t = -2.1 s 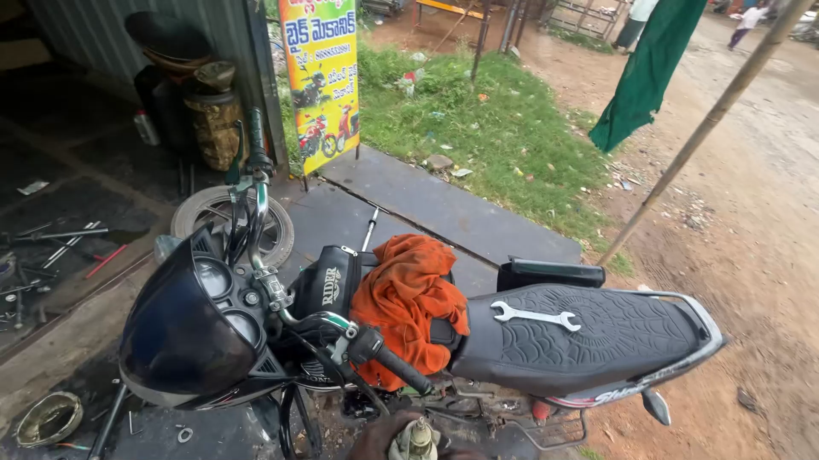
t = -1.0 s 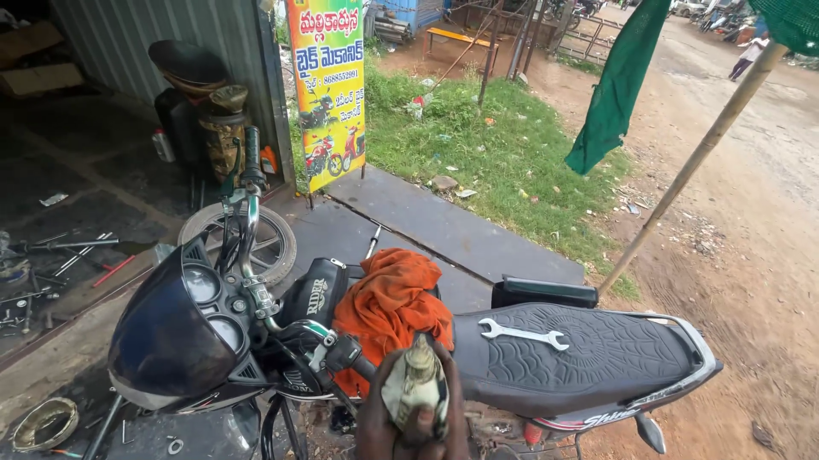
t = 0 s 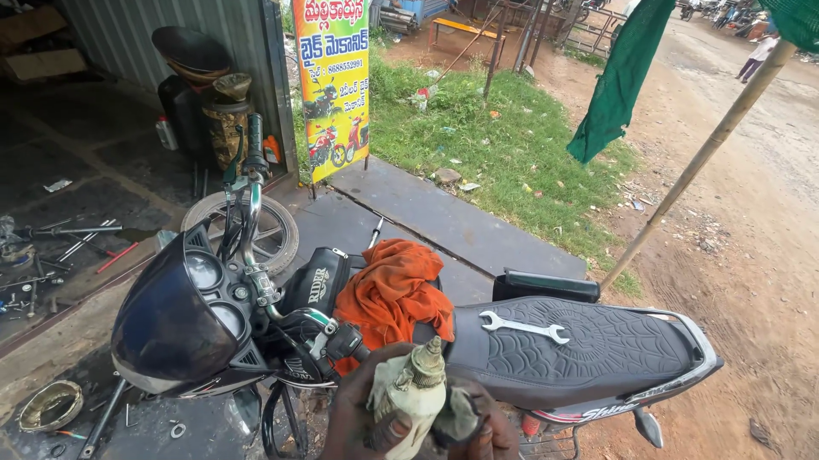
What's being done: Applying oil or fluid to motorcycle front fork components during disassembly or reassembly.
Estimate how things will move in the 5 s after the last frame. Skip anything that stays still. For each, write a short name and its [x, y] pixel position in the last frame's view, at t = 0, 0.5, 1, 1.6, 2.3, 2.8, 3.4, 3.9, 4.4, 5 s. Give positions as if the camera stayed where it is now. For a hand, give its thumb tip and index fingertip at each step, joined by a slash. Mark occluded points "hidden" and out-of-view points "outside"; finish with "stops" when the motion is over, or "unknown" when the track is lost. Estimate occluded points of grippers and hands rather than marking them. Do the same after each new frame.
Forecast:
cream plastic squeeze bottle: [417, 396] [411, 378] [458, 367] [418, 401] [438, 427] [439, 418] [364, 355] [365, 362] [423, 377] [407, 369]
black and white striped rag: [458, 415] [423, 427] [488, 395] [455, 391] [457, 368] [446, 404] [434, 442] [399, 375] [413, 399] [416, 392]
left hand: [404, 419]/[410, 345] [405, 389]/[390, 326] [450, 409]/[414, 361] [453, 418]/[447, 364] [460, 401]/[434, 370] [450, 423]/[438, 385] [386, 340]/[368, 323] [385, 353]/[383, 337] [429, 435]/[380, 320] [430, 419]/[402, 354]
right hand: [478, 415]/[456, 396] [408, 433]/[443, 363] [480, 389]/[480, 333] [456, 397]/[433, 376] [460, 406]/[430, 377] unknown

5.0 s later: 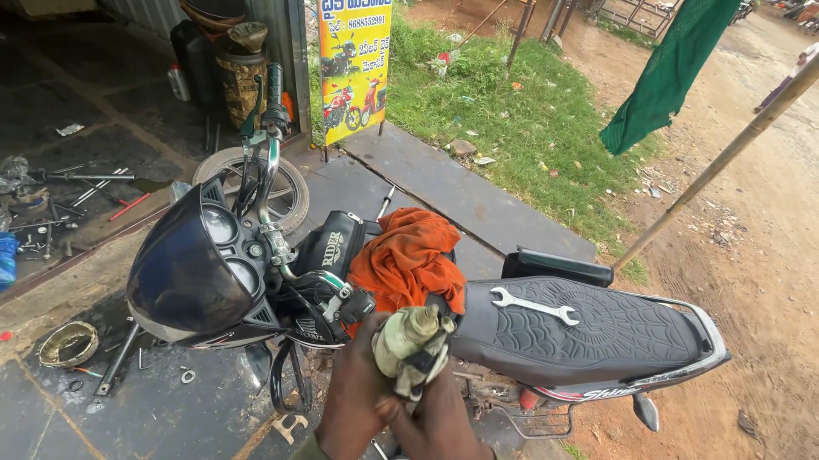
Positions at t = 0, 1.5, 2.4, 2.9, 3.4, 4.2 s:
cream plastic squeeze bottle: [409, 339] [424, 326] [419, 348] [456, 334] [430, 407] [497, 397]
black and white striped rag: [417, 362] [421, 355] [446, 317] [429, 365] [393, 357] [417, 448]
left hand: [429, 390]/[406, 323] [404, 342]/[385, 304] [433, 384]/[419, 333] [443, 402]/[450, 374] [409, 351]/[420, 320] [465, 443]/[486, 379]
right hand: [387, 396]/[413, 343] [403, 385]/[415, 350] [467, 368]/[456, 320] [470, 360]/[472, 324] [436, 435]/[450, 371] [477, 452]/[459, 371]

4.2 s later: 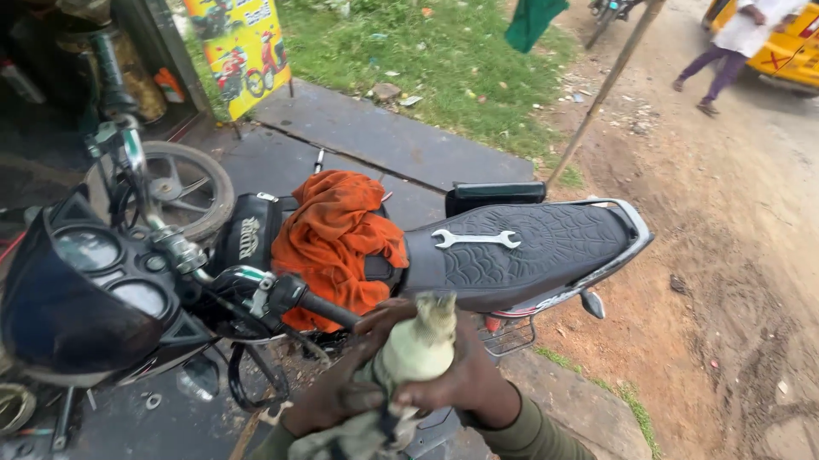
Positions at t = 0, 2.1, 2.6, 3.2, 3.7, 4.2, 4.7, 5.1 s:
cream plastic squeeze bottle: [421, 346] [338, 374] [394, 440] hidden hidden outside outside outside
black and white striped rag: [358, 415] hidden [356, 419] [282, 399] outside outside outside outside
right hand: [405, 405]/[383, 331] [350, 381]/[350, 343] outside/[357, 405] [274, 447]/[275, 363] outside/[183, 426] outside outside outside

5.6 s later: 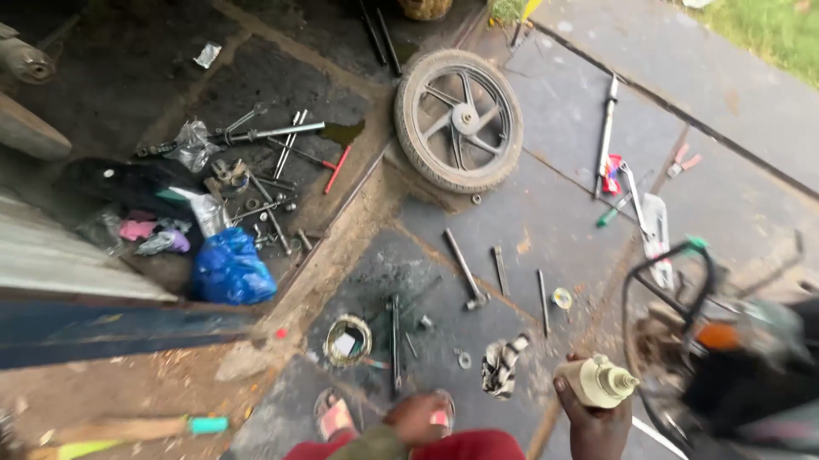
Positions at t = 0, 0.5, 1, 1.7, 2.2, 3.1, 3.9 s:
cream plastic squeeze bottle: [595, 382] [473, 319] [456, 315] [407, 336] [370, 359] [366, 361] [352, 358]
black fork outer tube: [395, 342] [392, 362] [387, 337] [348, 342] [355, 345] [346, 342] [348, 341]
left hand: [445, 430]/[442, 407] [403, 349]/[387, 343] [396, 339]/[386, 330] [354, 350]/[346, 340] [355, 357]/[348, 343] [351, 349]/[347, 332] [342, 349]/[346, 349]
right hand: [558, 376]/[576, 358] [460, 322]/[471, 309] [444, 322]/[448, 312] [404, 351]/[409, 325] [372, 367]/[364, 355] [370, 366]/[361, 358] [361, 368]/[345, 358]

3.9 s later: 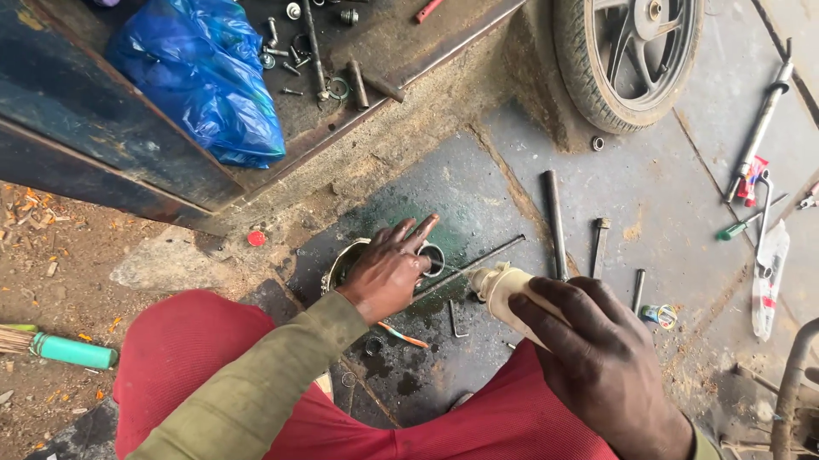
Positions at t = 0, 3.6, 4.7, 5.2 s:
cream plastic squeeze bottle: [525, 304] [633, 321] [567, 266] [580, 271]
right hand: [535, 335]/[515, 298] [587, 283]/[574, 260] [531, 258]/[514, 237] [523, 305]/[582, 263]

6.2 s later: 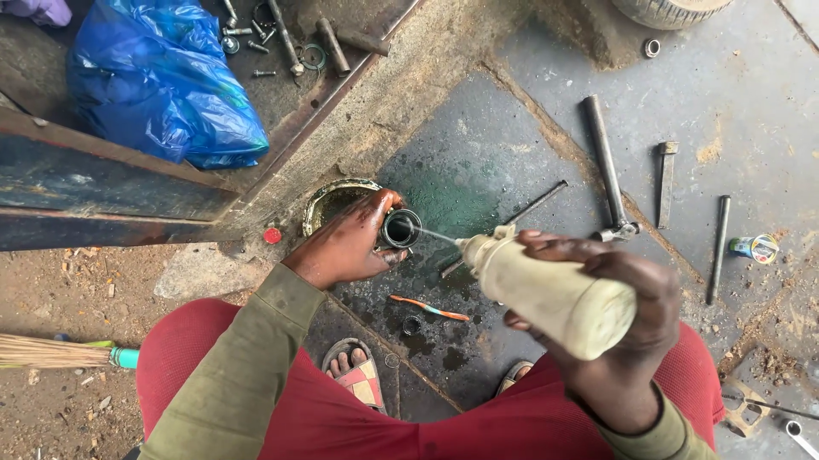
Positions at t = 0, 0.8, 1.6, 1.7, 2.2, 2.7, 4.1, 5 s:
cream plastic squeeze bottle: [550, 291] [589, 250] [485, 218] [471, 228] [467, 228] [467, 228] [467, 228] hidden
black fork outer tube: [397, 229] [381, 216] [386, 191] [381, 204] [350, 203] [352, 226] [377, 217] [378, 221]
orange and green toothbrush: [430, 308] [430, 308] [430, 308] [430, 308] [421, 304] [417, 261] [454, 244] [419, 228]
left hand: [400, 254]/[398, 204] [379, 249]/[375, 244] [393, 221]/[381, 187] [392, 223]/[374, 174] [363, 218]/[346, 168] [366, 245]/[364, 198] [412, 239]/[435, 226] [404, 233]/[424, 222]
right hand: [510, 322]/[598, 261] [500, 266]/[569, 206] [473, 232]/[488, 220] [471, 234]/[476, 226] [440, 308]/[443, 306] [421, 274]/[415, 258] [489, 272]/[484, 274] [443, 240]/[445, 229]

